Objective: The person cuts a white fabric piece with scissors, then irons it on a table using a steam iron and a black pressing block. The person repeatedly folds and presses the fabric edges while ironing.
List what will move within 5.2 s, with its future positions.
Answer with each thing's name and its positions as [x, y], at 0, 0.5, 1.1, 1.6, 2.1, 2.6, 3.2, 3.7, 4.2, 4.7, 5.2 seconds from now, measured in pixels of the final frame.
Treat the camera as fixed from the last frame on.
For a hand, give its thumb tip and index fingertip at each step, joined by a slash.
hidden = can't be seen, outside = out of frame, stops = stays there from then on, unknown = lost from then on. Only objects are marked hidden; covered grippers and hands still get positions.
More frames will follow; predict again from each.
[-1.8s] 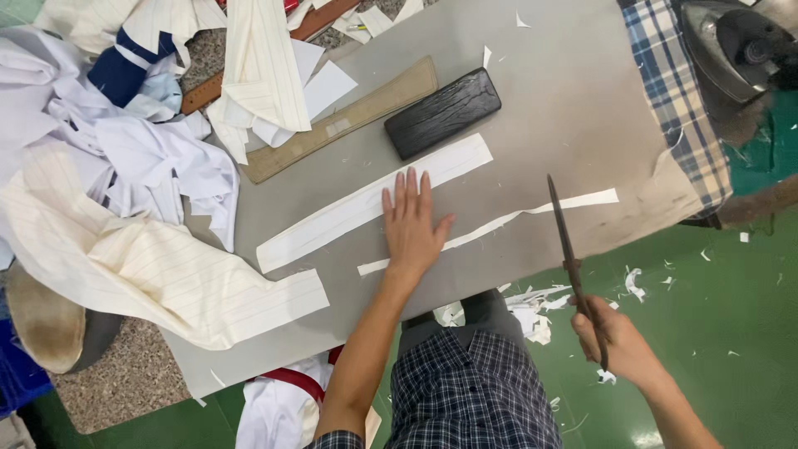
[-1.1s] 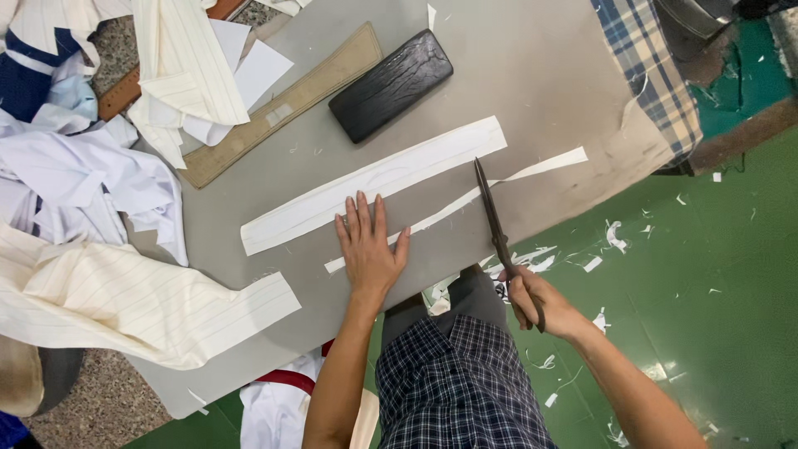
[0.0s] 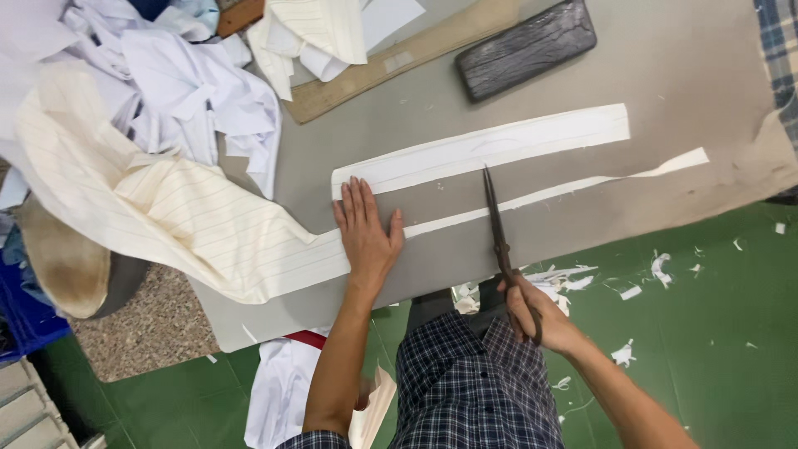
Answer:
large dark tailor's scissors: [501, 248] [413, 262] [394, 275] [716, 15] outside stops
cream collar strip with white interfacing: [481, 148] [481, 148] [481, 148] [481, 147] outside outside stops
black pressing block: [525, 50] [525, 50] [525, 50] [525, 50] [525, 50] [515, 25] outside stops
large cream pinstriped fabric: [187, 218] [187, 218] [187, 218] [187, 218] [187, 218] [187, 218] [187, 218] [286, 160] [519, 128] [534, 21] outside
left hand: [398, 212]/[366, 181] [354, 214]/[336, 184] [347, 216]/[336, 188] [456, 165]/[444, 136] [390, 24]/outside [551, 74]/[522, 30] [469, 211]/[438, 192] [475, 216]/[467, 207] [476, 165]/[472, 154] outside [209, 175]/[243, 136]
right hand: [512, 287]/[495, 298] [430, 302]/[424, 306] [422, 306]/[419, 325] [671, 94]/[696, 60] [651, 197]/[639, 157] [793, 165]/outside [549, 64]/[562, 14] [501, 164]/[503, 157] [682, 142]/[693, 112] outside outside

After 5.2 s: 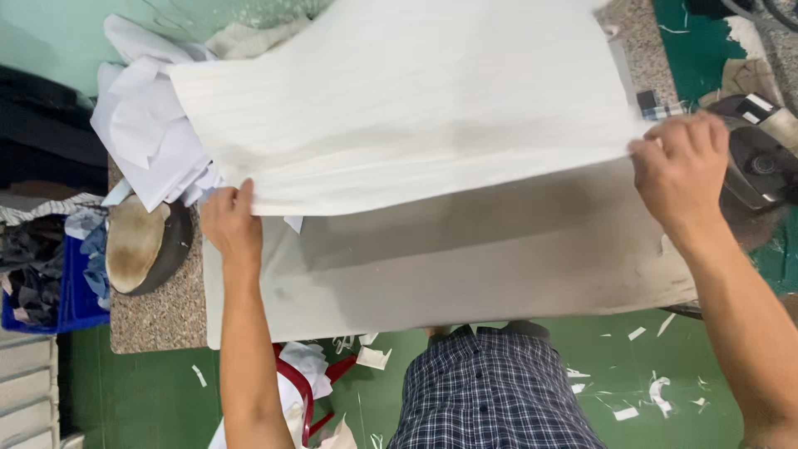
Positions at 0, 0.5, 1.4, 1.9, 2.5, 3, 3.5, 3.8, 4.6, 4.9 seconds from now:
cream collar strip with white interfacing: [394, 61] [394, 61] [394, 61] [394, 61] [394, 61] [379, 65] [412, 271] [413, 282] stops
large cream pinstriped fabric: [424, 112] [455, 223] [449, 216] [449, 216] [449, 216] [449, 216] [449, 216] [449, 216] [456, 208] [439, 220]
left hand: [223, 203]/[249, 184] [278, 295]/[294, 275] [341, 272]/[322, 251] [413, 275]/[403, 248] [318, 263]/[298, 242] [356, 185]/[339, 171] [320, 279]/[328, 268] [302, 294]/[308, 286] [476, 254]/[455, 228] [476, 251]/[457, 225]
right hand: [654, 134]/[638, 144] [614, 285]/[597, 272] [551, 270]/[561, 230] [514, 258]/[517, 229] [529, 208]/[533, 185] [353, 98]/[354, 88] [478, 265]/[471, 252] [496, 273]/[492, 255] [526, 116]/[519, 108] [583, 140]/[583, 100]

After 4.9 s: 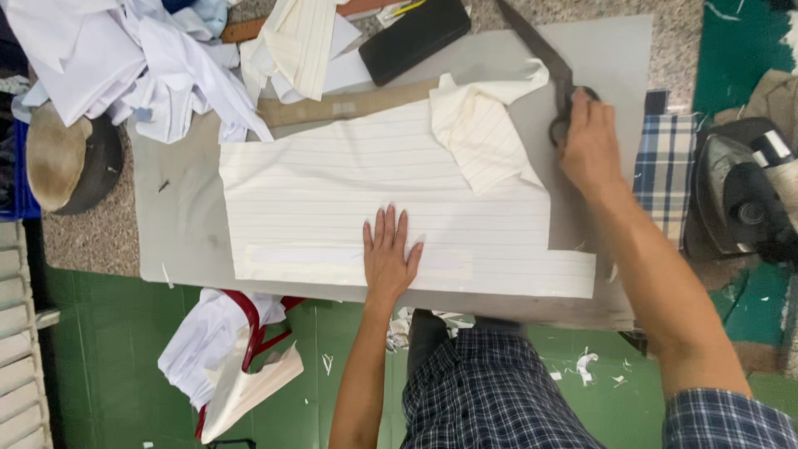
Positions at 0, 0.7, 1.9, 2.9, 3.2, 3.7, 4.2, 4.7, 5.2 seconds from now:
large dark tailor's scissors: [560, 72] [553, 284] [468, 341] [475, 321] [514, 320] [535, 263] [516, 247] [458, 246] [396, 241]
left hand: [421, 242]/[406, 211] [339, 281]/[315, 250] [428, 298]/[419, 263] [426, 298]/[418, 264] [431, 301]/[422, 266] [502, 278]/[451, 267] [502, 278]/[451, 267] [498, 281]/[449, 266] [490, 289]/[443, 266]
right hand: [569, 137]/[581, 89] [538, 337]/[537, 308] [467, 386]/[455, 386] [473, 361]/[465, 365] [536, 355]/[523, 357] [573, 286]/[570, 274] [553, 262]/[559, 261] [488, 264]/[511, 261] [424, 258]/[446, 252]

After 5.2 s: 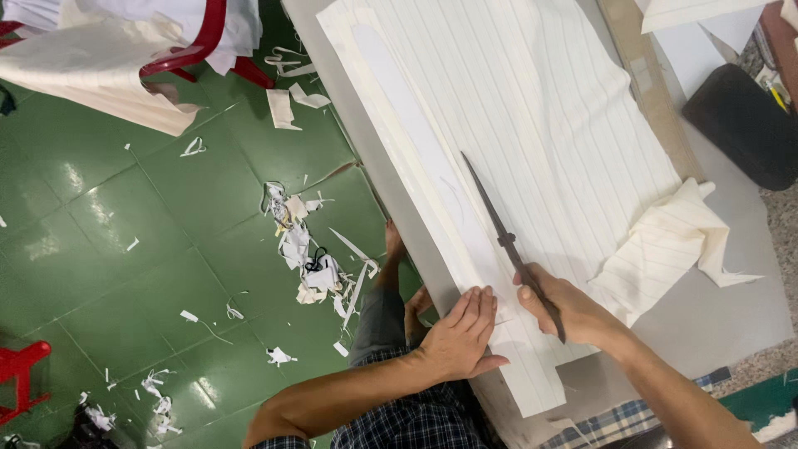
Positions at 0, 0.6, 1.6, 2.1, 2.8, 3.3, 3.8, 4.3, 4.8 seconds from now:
large dark tailor's scissors: [506, 239] [494, 210] [441, 87] [504, 86] [594, 317] [550, 361] [489, 273] [440, 295] [446, 281]
cream collar strip with white interfacing: [424, 157] [424, 157] [424, 157] [424, 157] [598, 89] [635, 82] stops
rectangular pinstriped fabric strip: hidden hidden hidden hidden [472, 213] [454, 203] [406, 137] [419, 109] [415, 112]
left hand: [511, 364]/[496, 299] [442, 156]/[396, 93] [440, 156]/[394, 92] [440, 162]/[396, 98] [604, 95]/outside [484, 296]/[480, 293] [354, 69]/[350, 90] [450, 223]/[467, 179] [445, 223]/[470, 183]
right hand: [515, 289]/[514, 294] [508, 246]/[502, 259] [439, 119]/[463, 145] [461, 158]/[489, 134] [553, 344]/[559, 343] [498, 367]/[499, 366] [445, 304]/[452, 300] [416, 344]/[408, 328] [425, 320]/[413, 327]

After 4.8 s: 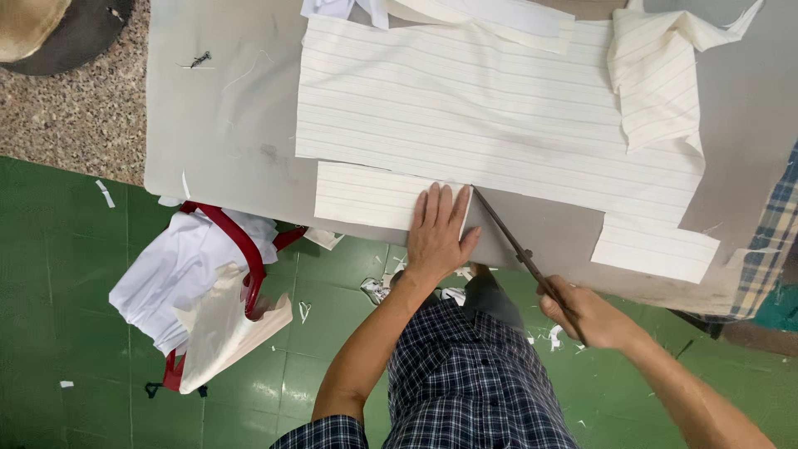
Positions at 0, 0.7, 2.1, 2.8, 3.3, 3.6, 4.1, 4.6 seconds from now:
large dark tailor's scissors: [524, 256] [792, 92] [792, 76] stops
rectangular pinstriped fabric strip: [390, 197] [511, 169] hidden hidden hidden hidden hidden hidden
steam iron: outside outside outside outside outside outside [568, 218] [310, 165]
left hand: [480, 227]/[467, 189] [491, 118]/[482, 138] [385, 165]/[373, 122] [457, 172]/[446, 120] [743, 343]/[780, 313] [701, 271]/[724, 225] [385, 176]/[363, 135] [242, 178]/[215, 147]
right hand: [538, 296]/[537, 303] [742, 139]/[780, 126] [706, 199]/[764, 176] outside outside outside [546, 215]/[573, 182] [260, 163]/[282, 137]

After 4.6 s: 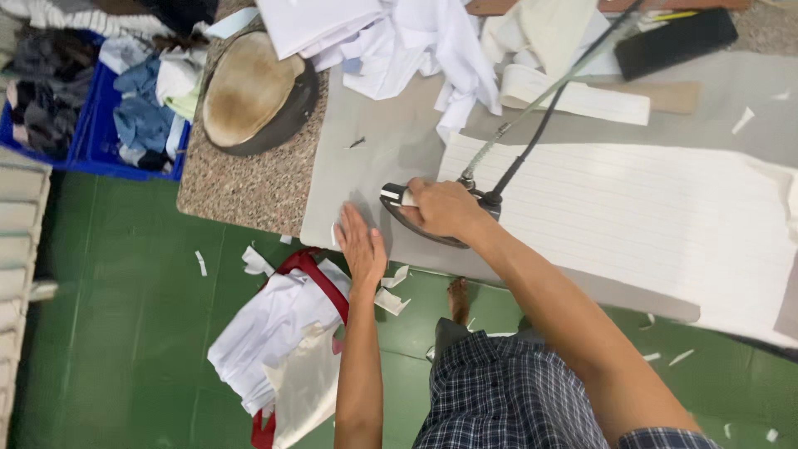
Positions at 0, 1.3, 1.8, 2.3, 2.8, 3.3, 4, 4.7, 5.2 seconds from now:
steam iron: [439, 215] outside outside outside stops
white interfacing strip: [592, 70] [592, 70] [592, 70] [592, 70] [525, 33] [701, 53] [777, 201] [596, 255] [599, 262]
folded cream pinstriped fabric piece: [557, 35] [557, 35] [557, 35] [557, 35] outside [534, 48] stops
left hand: [373, 229]/[353, 206] [485, 206]/[476, 168] [639, 191]/[638, 157] [500, 71]/[498, 76] [496, 19]/[483, 21] [647, 83]/[630, 110] [603, 96]/[573, 78] [513, 229]/[509, 228] [497, 240]/[486, 247]
right hand: [405, 212]/[418, 194] outside outside unknown

